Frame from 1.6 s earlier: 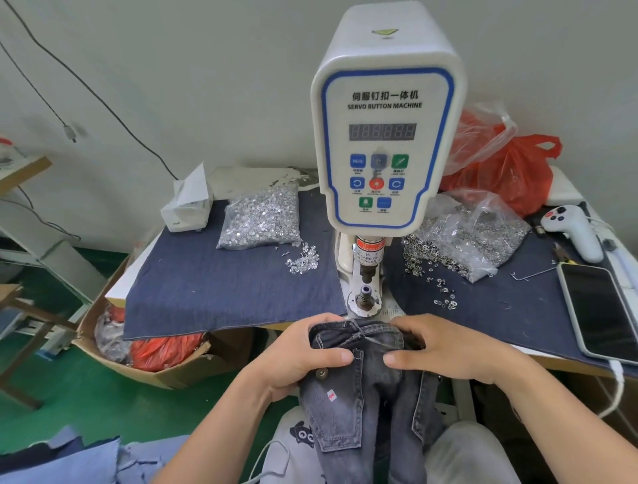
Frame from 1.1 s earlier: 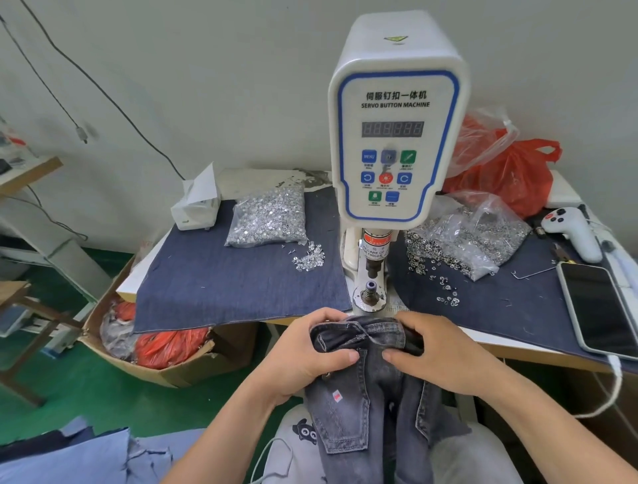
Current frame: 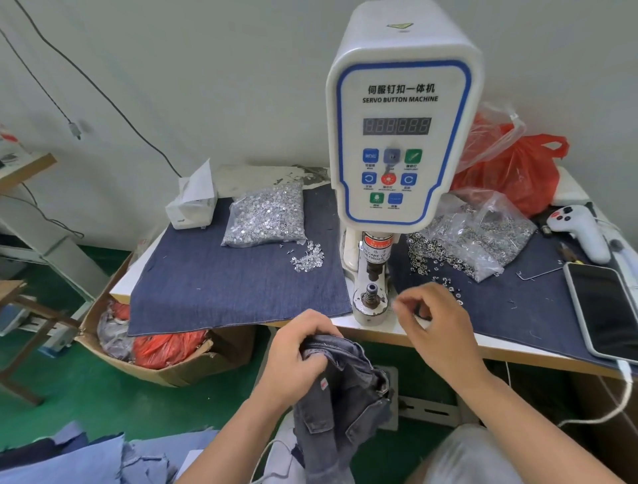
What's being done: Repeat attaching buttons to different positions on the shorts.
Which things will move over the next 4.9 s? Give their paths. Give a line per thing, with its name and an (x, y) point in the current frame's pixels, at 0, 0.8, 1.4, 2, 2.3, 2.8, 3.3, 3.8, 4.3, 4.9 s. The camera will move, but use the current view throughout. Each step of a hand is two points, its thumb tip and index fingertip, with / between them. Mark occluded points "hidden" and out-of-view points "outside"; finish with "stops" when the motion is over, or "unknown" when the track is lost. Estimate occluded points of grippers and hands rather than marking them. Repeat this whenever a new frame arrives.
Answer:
gray denim shorts: (339, 404) (358, 381) (356, 389) (358, 390) (368, 393) (377, 399) (332, 381) stops
small silver button ring: hidden hidden hidden hidden hidden hidden hidden hidden (414, 257) (379, 278)
left hand: (323, 355)/(338, 341) (375, 291)/(373, 277) (370, 295)/(373, 284) (372, 289)/(371, 274) (368, 286)/(377, 276) (360, 291)/(366, 288) (340, 292)/(342, 297) (339, 288)/(341, 294) stops
right hand: (396, 302)/(399, 303) (366, 295)/(378, 296) (368, 299)/(384, 301) (398, 285)/(397, 274) (442, 286)/(433, 283) (447, 279)/(443, 277) (434, 266)/(435, 276) (434, 259)/(434, 265) (415, 254)/(414, 263) (377, 281)/(379, 285)

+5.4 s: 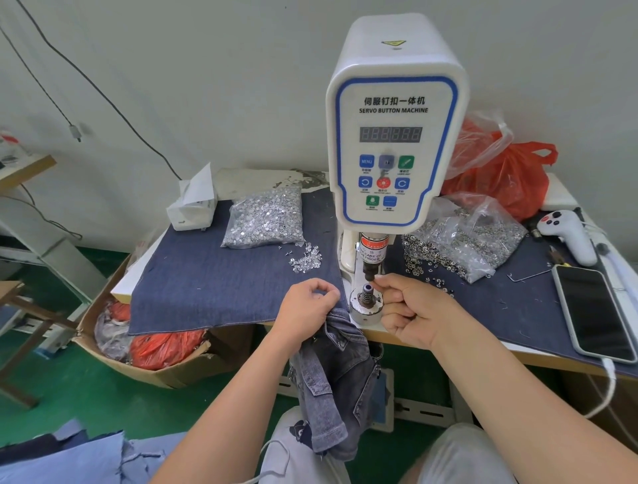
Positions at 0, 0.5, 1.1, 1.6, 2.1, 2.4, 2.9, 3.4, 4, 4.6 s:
gray denim shorts: (334, 382) (335, 381) (334, 382) (333, 381) (349, 389) (352, 392) (350, 390) (350, 390) (358, 393) (359, 397)
small silver button ring: hidden hidden hidden hidden hidden hidden hidden (439, 281) (368, 283) (369, 281)
left hand: (334, 290)/(337, 295) (335, 289)/(338, 294) (335, 288)/(338, 295) (334, 289)/(338, 294) (352, 286)/(362, 264) (356, 288)/(364, 264) (333, 281)/(349, 277) (339, 290)/(356, 288) (351, 287)/(369, 273) (353, 286)/(366, 268)
right hand: (372, 280)/(373, 285) (372, 277)/(369, 283) (370, 277)/(367, 284) (370, 280)/(373, 286) (370, 275)/(370, 282) (370, 273)/(370, 281) (439, 280)/(443, 282) (448, 282)/(446, 291) (366, 284)/(364, 287) (370, 282)/(364, 284)

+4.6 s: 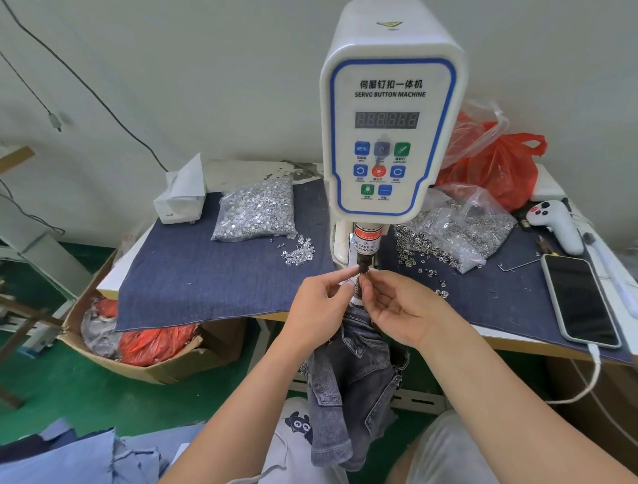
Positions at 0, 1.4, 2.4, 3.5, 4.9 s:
gray denim shorts: (354, 387) (354, 386) (382, 394) (366, 383) (364, 380)
small silver button ring: (363, 272) (363, 272) (382, 276) (386, 283) (385, 285)
left hand: (347, 278)/(360, 260) (347, 277)/(361, 259) (364, 281)/(376, 274) (364, 277)/(363, 273) (368, 274)/(374, 274)
right hand: (364, 273)/(358, 275) (362, 271)/(359, 274) (379, 278)/(376, 280) (384, 283)/(381, 286) (382, 286)/(381, 287)

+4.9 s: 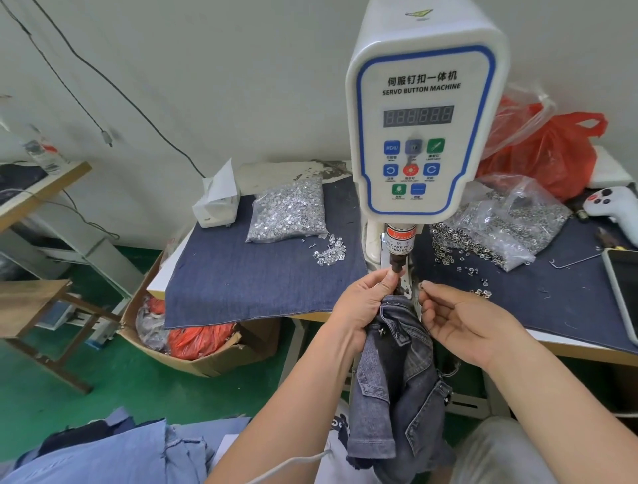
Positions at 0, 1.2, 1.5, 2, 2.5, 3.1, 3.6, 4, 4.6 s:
gray denim shorts: (401, 384) (386, 396) (383, 405) (384, 406) (382, 411) (381, 412) (382, 410) (389, 415) (385, 410)
small silver button ring: (421, 285) (416, 288) (410, 281) (402, 274) (399, 271) (400, 270) (402, 272) hidden hidden
left hand: (402, 274)/(409, 274) (380, 287)/(385, 291) (381, 295)/(384, 299) (383, 298)/(384, 300) (380, 303)/(383, 306) (377, 303)/(381, 307) (374, 301)/(379, 304) (394, 307)/(399, 312) (381, 302)/(390, 304)
right hand: (418, 287)/(416, 288) (413, 290)/(411, 292) (404, 284)/(403, 288) (398, 276)/(394, 279) (396, 272)/(391, 276) (397, 270)/(391, 275) (405, 274)/(399, 277) (396, 313)/(392, 307) (459, 266)/(455, 273)

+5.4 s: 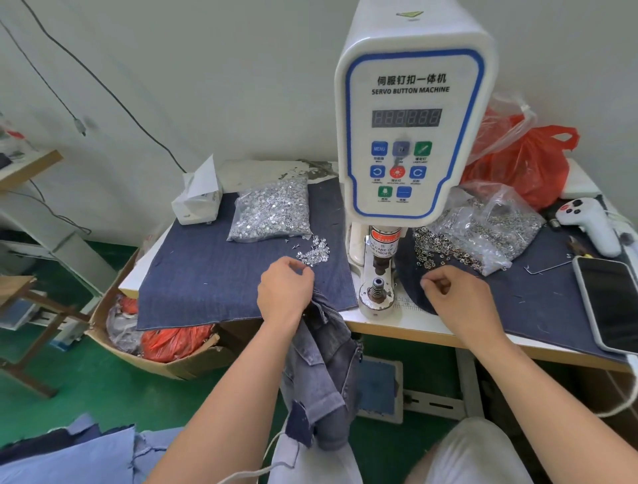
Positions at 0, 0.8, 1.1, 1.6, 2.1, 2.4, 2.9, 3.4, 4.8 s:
gray denim shorts: (322, 374) (322, 362) (323, 364) (323, 362) (372, 404) (369, 403) (364, 403) (362, 405) (385, 399)
small silver button cap: hidden hidden (303, 264) (333, 277) (377, 294) (383, 296) (380, 277) (378, 280) (379, 283)
left hand: (306, 266)/(304, 266) (301, 266)/(303, 264) (303, 266)/(302, 264) (308, 267)/(312, 269) (380, 299)/(380, 301) (384, 298)/(385, 303) (371, 290)/(373, 294) (366, 291)/(368, 293) (376, 371)/(378, 307)
right hand: (425, 281)/(421, 281) (424, 295)/(419, 295) (424, 295)/(419, 294) (418, 287)/(414, 289) (379, 298)/(375, 292) (383, 300)/(384, 295) (381, 276)/(385, 280) (376, 276)/(388, 280) (387, 313)/(379, 327)

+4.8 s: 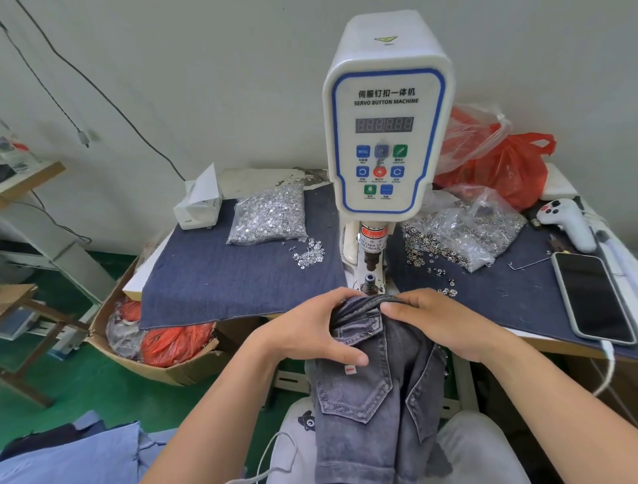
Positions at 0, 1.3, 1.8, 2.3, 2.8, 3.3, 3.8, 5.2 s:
gray denim shorts: (377, 384) (381, 340) (380, 342) (380, 341) (380, 341) (382, 341) (380, 341) (391, 367)
left hand: (368, 358)/(370, 300) (346, 249)/(339, 273) (347, 250)/(336, 274) (348, 248)/(340, 276) (348, 247)/(340, 274) (349, 251)/(340, 276) (349, 249)/(341, 275) (333, 287)/(343, 295)
right hand: (378, 305)/(371, 319) (387, 261)/(389, 279) (381, 278)/(388, 289) (384, 276)/(392, 288) (385, 275)/(391, 286) (386, 277)/(390, 287) (385, 276)/(388, 284) (412, 299)/(399, 293)

